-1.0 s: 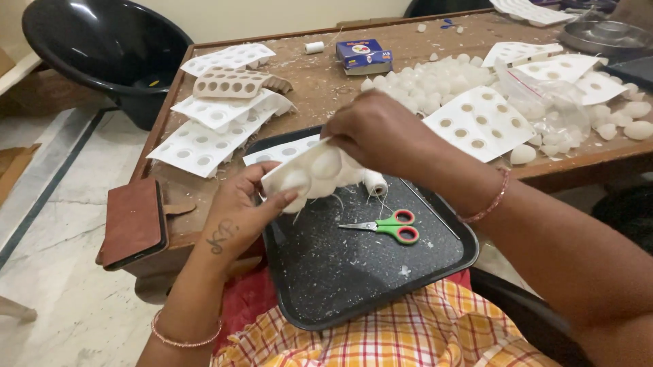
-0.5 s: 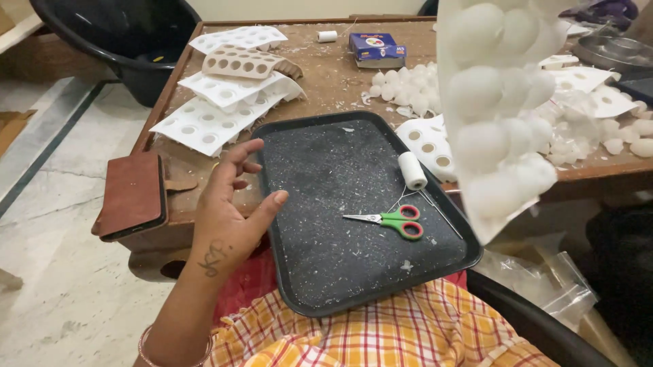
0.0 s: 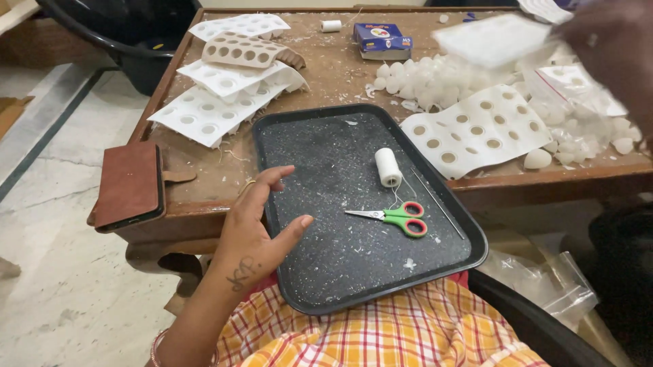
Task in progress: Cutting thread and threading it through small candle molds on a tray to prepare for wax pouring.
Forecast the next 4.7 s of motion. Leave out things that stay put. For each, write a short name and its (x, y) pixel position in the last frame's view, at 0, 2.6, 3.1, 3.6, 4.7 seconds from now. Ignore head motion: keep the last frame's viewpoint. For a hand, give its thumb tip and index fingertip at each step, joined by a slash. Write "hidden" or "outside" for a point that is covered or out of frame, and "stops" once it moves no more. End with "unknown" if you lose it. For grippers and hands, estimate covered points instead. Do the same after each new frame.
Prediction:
white silicone candle mold: (495, 43) (510, 94) stops
left hand: (308, 222)/(288, 170) (294, 228)/(274, 176) (306, 236)/(297, 197) (313, 242)/(306, 203) (381, 250)/(365, 233)

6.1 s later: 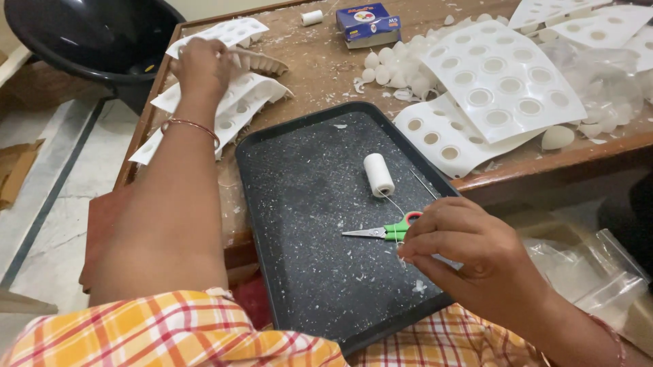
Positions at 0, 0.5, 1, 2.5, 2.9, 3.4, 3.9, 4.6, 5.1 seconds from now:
beige silicone candle mold: (243, 59) (262, 53) (292, 42) (308, 202) stops
long metal needle: (425, 188) (425, 188) (425, 188) hidden hidden hidden hidden (385, 254) (386, 260)
white wick thread: (398, 240) (400, 239) (397, 250) (462, 256) (461, 254) (450, 253) (439, 255) (396, 259) (399, 261)
right hand: (405, 260)/(405, 248) (403, 268)/(403, 257) (406, 273)/(404, 263) (481, 245)/(475, 233) (480, 248)/(477, 235) (477, 250)/(474, 239) (454, 234)/(453, 223) (410, 267)/(412, 254) (413, 269)/(417, 256)

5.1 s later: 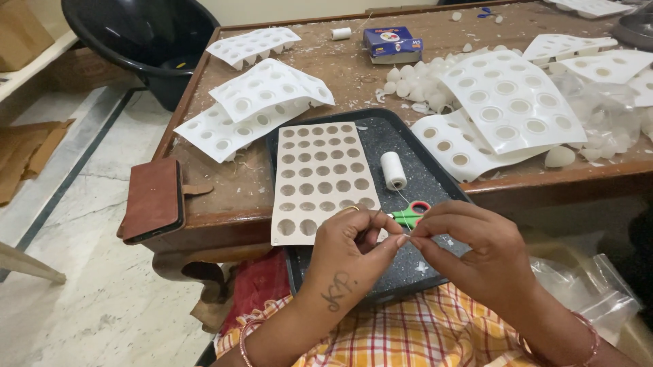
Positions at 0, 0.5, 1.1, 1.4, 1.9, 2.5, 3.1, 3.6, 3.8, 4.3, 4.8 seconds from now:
long metal needle: (393, 234) hidden hidden hidden hidden hidden hidden hidden hidden (408, 233) (414, 220)
white wick thread: (408, 228) (421, 227) (425, 227) (426, 228) (426, 228) (422, 233) (425, 233) (417, 239) (415, 239) (413, 235) (426, 222)
left hand: (402, 241)/(396, 236) (409, 234)/(429, 247) (414, 235)/(432, 248) (416, 237)/(432, 248) (416, 238)/(432, 243) (417, 241)/(429, 247) (415, 237)/(430, 240) (416, 235)/(411, 233) (411, 233)/(406, 233) (402, 228)/(398, 231) (403, 234)/(402, 228)
right hand: (418, 242)/(422, 230) (433, 234)/(432, 231) (433, 235)/(437, 234) (434, 236)/(437, 233) (434, 236)/(437, 233) (429, 239)/(434, 234) (434, 241)/(438, 234) (426, 244)/(426, 239) (424, 244)/(423, 238) (424, 242)/(422, 238) (438, 230)/(433, 225)

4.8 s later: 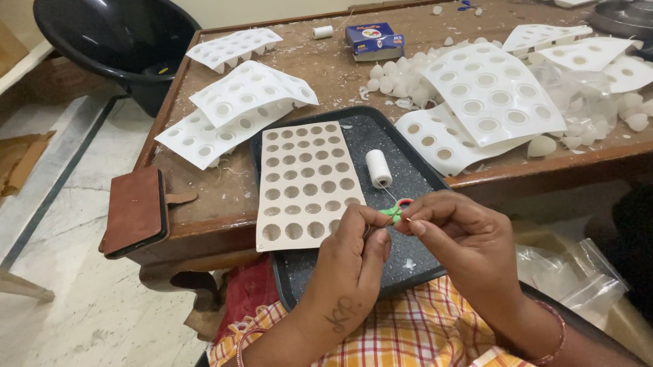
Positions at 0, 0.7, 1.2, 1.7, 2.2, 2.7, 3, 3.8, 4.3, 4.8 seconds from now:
beige silicone candle mold: (308, 185) (308, 185) (308, 185) (308, 185) (308, 185) (308, 185) (308, 185) (308, 185) (308, 181) (307, 166)
long metal needle: (393, 217) (400, 222) (400, 225) (401, 226) (404, 213) (406, 199) (407, 192) (466, 130) (403, 160) (358, 198)
white wick thread: (406, 218) (408, 221) (408, 222) (406, 224) (408, 228) (410, 233) (392, 235) (382, 206) (418, 242) (414, 273)
left hand: (383, 232)/(383, 226) (390, 238)/(392, 232) (391, 238)/(391, 227) (394, 244)/(390, 230) (397, 227)/(409, 196) (408, 222)/(403, 205) (392, 186)/(385, 183) (367, 197)/(365, 199) (356, 238)/(353, 228) (335, 180)/(336, 177)
right hand: (418, 225)/(413, 221) (419, 228)/(415, 224) (420, 228)/(418, 223) (418, 228)/(414, 225) (418, 221)/(409, 215) (422, 216)/(416, 214) (422, 208)/(422, 202) (417, 198)/(413, 189) (409, 217)/(403, 196) (402, 254)/(375, 212)

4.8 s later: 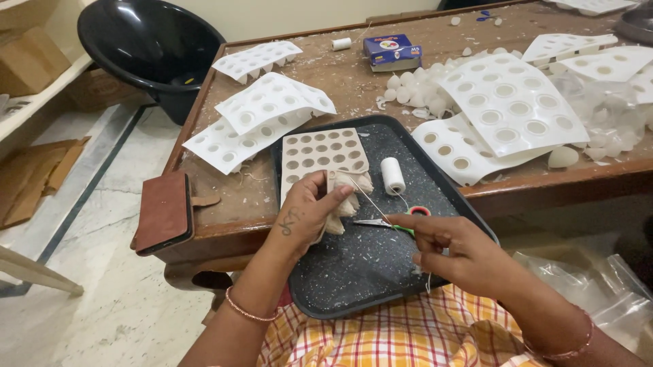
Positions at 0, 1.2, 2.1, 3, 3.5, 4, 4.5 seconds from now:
long metal needle: (373, 205) (381, 214) (384, 218) (384, 221) (384, 221) (374, 215) (368, 211)
white wick thread: (428, 280) (443, 278) (444, 278) (396, 204) (395, 204) (425, 286) (415, 286)
right hand: (416, 262)/(390, 219) (428, 263)/(393, 226) (431, 262)/(398, 228) (427, 266)/(394, 232) (424, 264)/(388, 226) (408, 261)/(383, 221) (393, 251)/(372, 213)

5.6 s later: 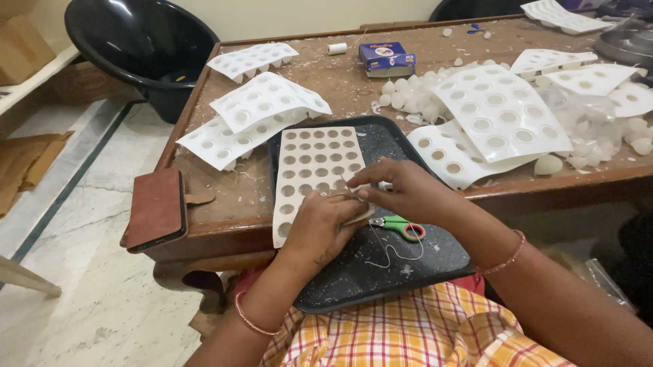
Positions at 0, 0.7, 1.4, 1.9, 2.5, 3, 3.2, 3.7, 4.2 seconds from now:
long metal needle: (345, 183) (352, 175) (354, 155) (357, 156) (380, 144) (398, 144) (430, 105) (412, 192) hidden
white wick thread: (389, 254) (376, 248) (371, 234) (374, 231) (389, 220) (392, 210) (393, 210) (370, 193) (384, 204)
left hand: (365, 221)/(365, 211) (357, 216)/(362, 208) (358, 214)/(364, 207) (364, 215)/(365, 209) (371, 226)/(369, 220) (368, 230)/(369, 223) (369, 232)/(368, 224) (366, 209)/(360, 199) (364, 220)/(362, 214)
right hand: (363, 194)/(352, 181) (347, 171)/(346, 176) (355, 170)/(352, 172) (361, 191)/(357, 189) (376, 154)/(373, 158) (400, 135)/(397, 139) (422, 124)/(418, 127) (392, 203)/(397, 190) (379, 231)/(381, 226)

